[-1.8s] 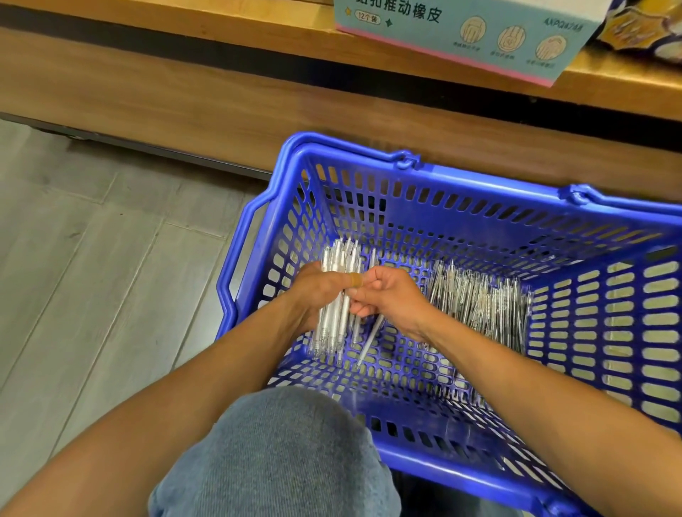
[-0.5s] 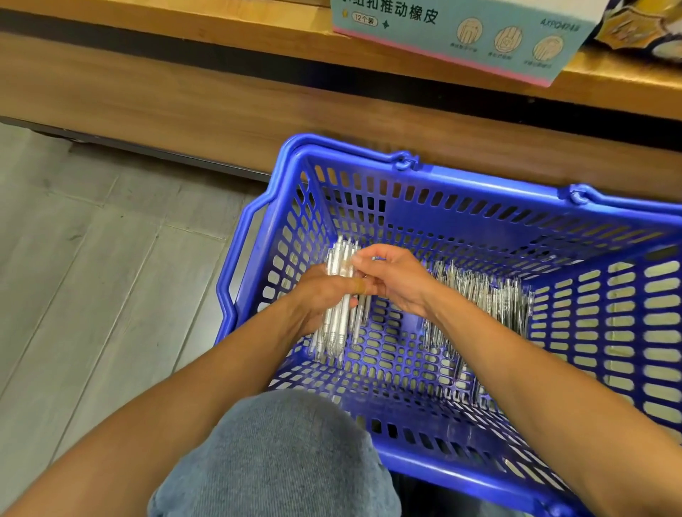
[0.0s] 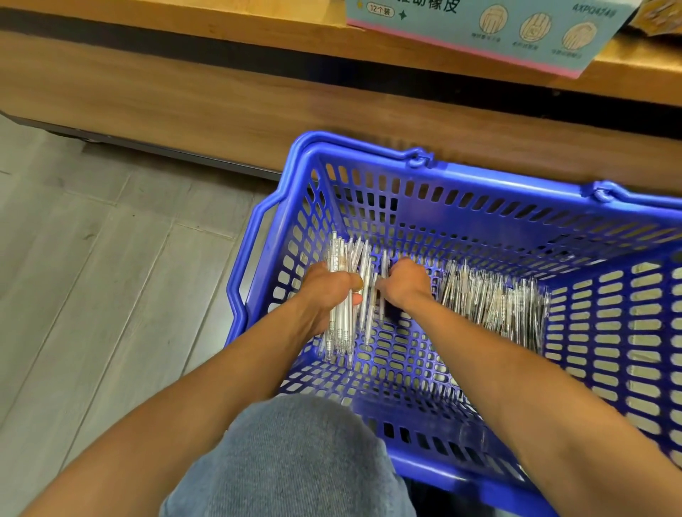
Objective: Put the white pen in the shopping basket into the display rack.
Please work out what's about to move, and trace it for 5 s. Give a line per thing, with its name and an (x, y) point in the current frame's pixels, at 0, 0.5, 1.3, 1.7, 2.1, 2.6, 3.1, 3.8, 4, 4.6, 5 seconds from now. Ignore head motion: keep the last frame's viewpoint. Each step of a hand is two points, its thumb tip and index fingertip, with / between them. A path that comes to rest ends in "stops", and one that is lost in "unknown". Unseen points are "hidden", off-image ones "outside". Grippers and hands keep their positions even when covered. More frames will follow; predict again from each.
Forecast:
bunch of white pens: (341, 298) (342, 298) (343, 296) (329, 304) (321, 311) (310, 313) (224, 279) hidden hidden hidden hidden
white pen: (371, 309) (371, 309) (375, 309) (389, 315) (396, 299) (399, 285) (417, 266) hidden hidden hidden hidden
left hand: (363, 283)/(332, 265) (369, 275)/(328, 261) (367, 279)/(322, 260) (352, 302)/(343, 286) (346, 306)/(347, 298) (333, 300)/(337, 291) (261, 263)/(272, 255) unknown
right hand: (378, 282)/(391, 281) (377, 288)/(378, 280) (373, 299)/(385, 292) (380, 303)/(392, 307) (391, 297)/(385, 292) (378, 271)/(371, 273) (407, 233)/(385, 241) unknown

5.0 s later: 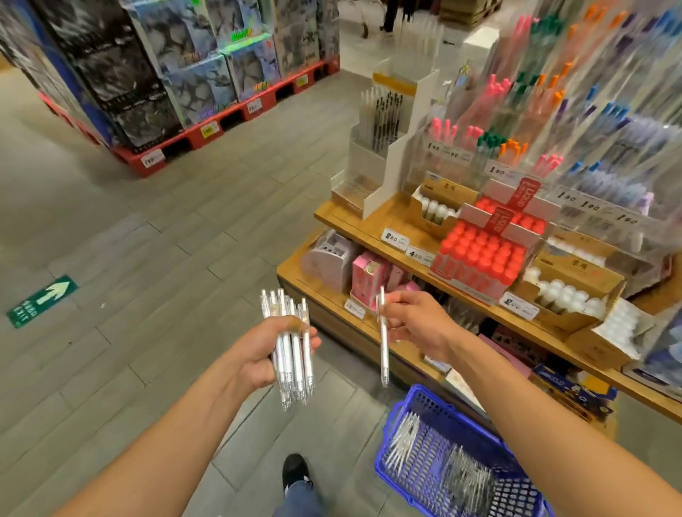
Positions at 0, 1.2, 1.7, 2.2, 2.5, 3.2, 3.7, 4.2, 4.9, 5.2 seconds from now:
bunch of white pens: (289, 348) (320, 150) (328, 149) (343, 106) (351, 94) (360, 88) (362, 80) (357, 81) stops
white pen: (384, 336) (368, 162) (371, 158) (423, 58) (435, 33) (427, 49) hidden hidden hidden hidden
white pen: hidden hidden hidden hidden hidden hidden (371, 81) (386, 71) (425, 44) (423, 48)
left hand: (311, 334)/(316, 336) (333, 145)/(335, 149) (340, 147)/(344, 153) (356, 102)/(359, 108) (366, 85)/(370, 92) (373, 81)/(377, 87) (376, 73)/(380, 77) (376, 72)/(378, 77) (366, 76)/(369, 80) (368, 75)/(371, 80)
right hand: (378, 311)/(374, 310) (374, 152)/(376, 149) (386, 147)/(387, 149) (439, 44)/(440, 44) (448, 20)/(448, 20) (432, 40)/(434, 42) (392, 57)/(391, 66) (403, 48)/(401, 53) (433, 31)/(437, 33) (429, 39)/(432, 38)

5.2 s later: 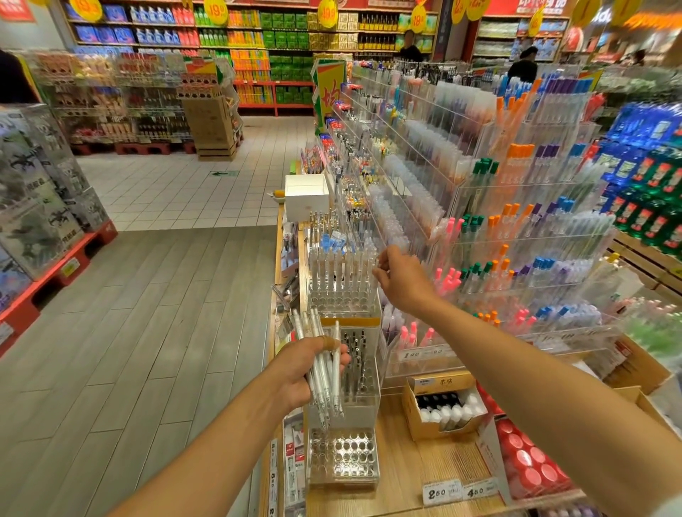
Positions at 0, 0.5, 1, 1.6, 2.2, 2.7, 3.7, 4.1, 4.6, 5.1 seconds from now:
bunch of white pens: (321, 366) (328, 365) (327, 359) (328, 360) (330, 358) (330, 357) (319, 353) (321, 351) stops
white pen: hidden (347, 365) (353, 351) (379, 274) (377, 283) hidden hidden hidden hidden hidden
white pen: hidden hidden hidden hidden hidden (349, 350) (365, 265) (364, 271) hidden hidden
left hand: (340, 349)/(347, 352) (353, 346)/(360, 350) (351, 333)/(356, 338) (344, 347)/(355, 349) (348, 341)/(349, 341) (352, 328)/(363, 336) (337, 336)/(341, 337) (339, 332)/(342, 334) (349, 324)/(356, 331) (344, 321)/(352, 327)
right hand: (375, 267)/(381, 267) (366, 302)/(370, 308) (358, 312)/(357, 318) (386, 254)/(383, 252) (375, 276)/(382, 272) (354, 311)/(346, 313) (365, 247)/(375, 246) (360, 255)/(366, 257) (342, 270)/(342, 268) (360, 266)/(358, 270)

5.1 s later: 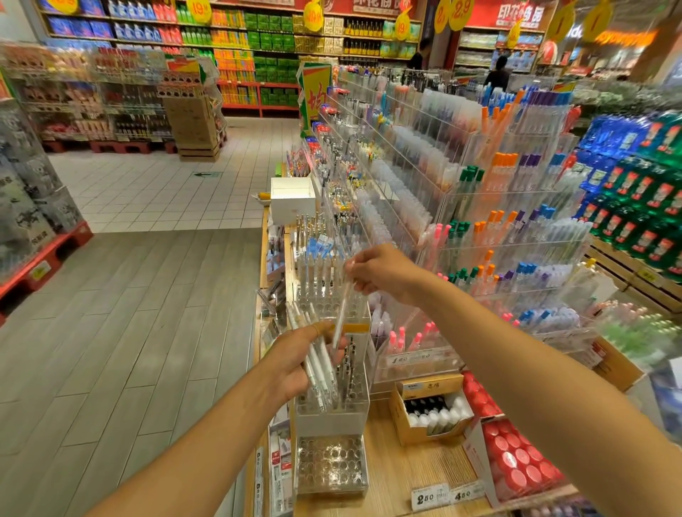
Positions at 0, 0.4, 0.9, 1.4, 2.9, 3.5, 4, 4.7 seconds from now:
bunch of white pens: (314, 357) (313, 360) (311, 358) (313, 355) (316, 375) (312, 373) (315, 373) (317, 360)
white pen: (342, 309) (359, 269) (355, 272) (352, 283) hidden hidden hidden hidden
left hand: (334, 328)/(342, 334) (327, 338)/(338, 341) (327, 333)/(338, 341) (328, 332)/(338, 339) (330, 343)/(338, 352) (324, 354)/(328, 350) (331, 345)/(343, 351) (337, 331)/(346, 341)
right hand: (350, 272)/(348, 276) (366, 244)/(363, 247) (357, 248)/(356, 250) (351, 268)/(351, 269) (367, 256)/(365, 259) (360, 255)/(362, 253) (357, 270)/(358, 264) (350, 275)/(347, 263)

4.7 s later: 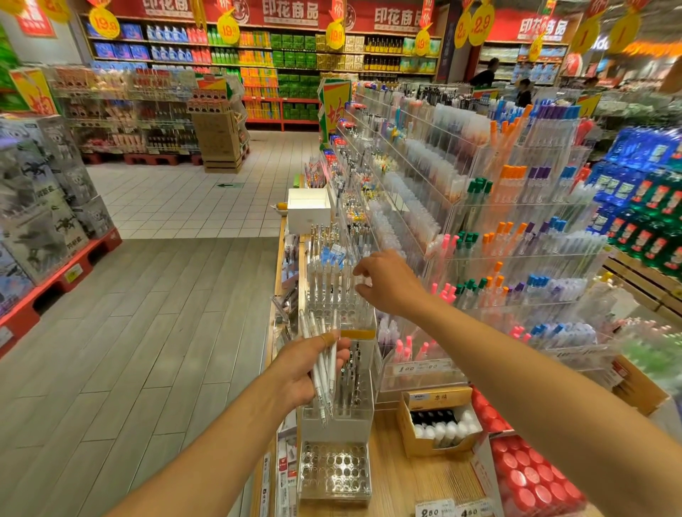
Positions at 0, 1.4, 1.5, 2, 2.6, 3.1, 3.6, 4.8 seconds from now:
bunch of white pens: (321, 362) (317, 355) (318, 354) (316, 347) (319, 345) (313, 357) (313, 354) (317, 342)
white pen: hidden hidden hidden hidden (336, 323) (357, 270) (349, 286) hidden
left hand: (341, 335)/(349, 345) (329, 332)/(342, 335) (330, 331)/(342, 335) (334, 320)/(341, 326) (338, 299)/(350, 310) (325, 326)/(336, 332) (325, 331)/(332, 331) (332, 304)/(348, 312)
right hand: (356, 282)/(354, 270) (351, 266)/(350, 266) (349, 269)/(349, 269) (344, 267)/(340, 259) (341, 284)/(336, 287) (361, 243)/(360, 249) (349, 273)/(349, 277) (328, 277)/(335, 282)

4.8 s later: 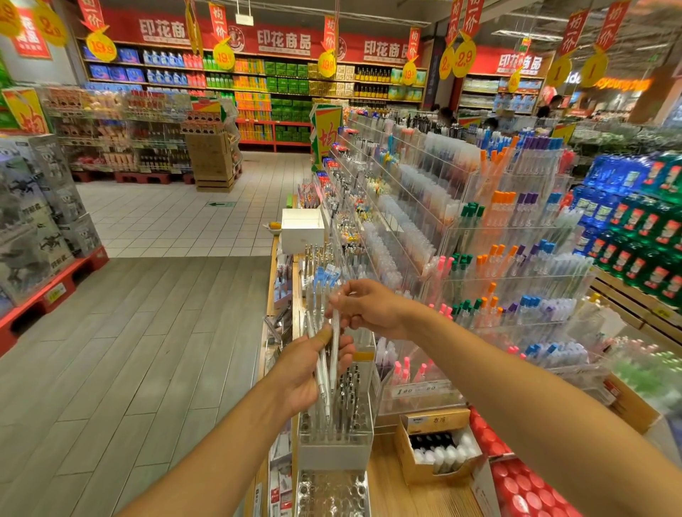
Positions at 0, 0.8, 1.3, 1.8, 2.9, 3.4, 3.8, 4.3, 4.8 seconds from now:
white pen: (335, 343) (348, 296) (347, 316) hidden hidden hidden hidden hidden hidden
white pen: hidden hidden hidden hidden (343, 290) (339, 305) hidden hidden hidden
white pen: hidden hidden hidden hidden (310, 375) (314, 328) (321, 302) (340, 315) (343, 318)
left hand: (333, 326)/(349, 334) (320, 344)/(327, 348) (324, 344)/(331, 342) (333, 343)/(339, 341) (308, 339)/(316, 333) (308, 308)/(309, 302) (325, 289)/(324, 282) (343, 305)/(343, 298) (345, 307)/(344, 301)
right hand: (330, 299)/(336, 304) (343, 285)/(358, 286) (342, 306)/(359, 301) (328, 297)/(335, 299) (351, 270)/(345, 271) (346, 287)/(339, 293) (341, 290)/(340, 284) (366, 303)/(366, 299) (367, 305)/(369, 302)

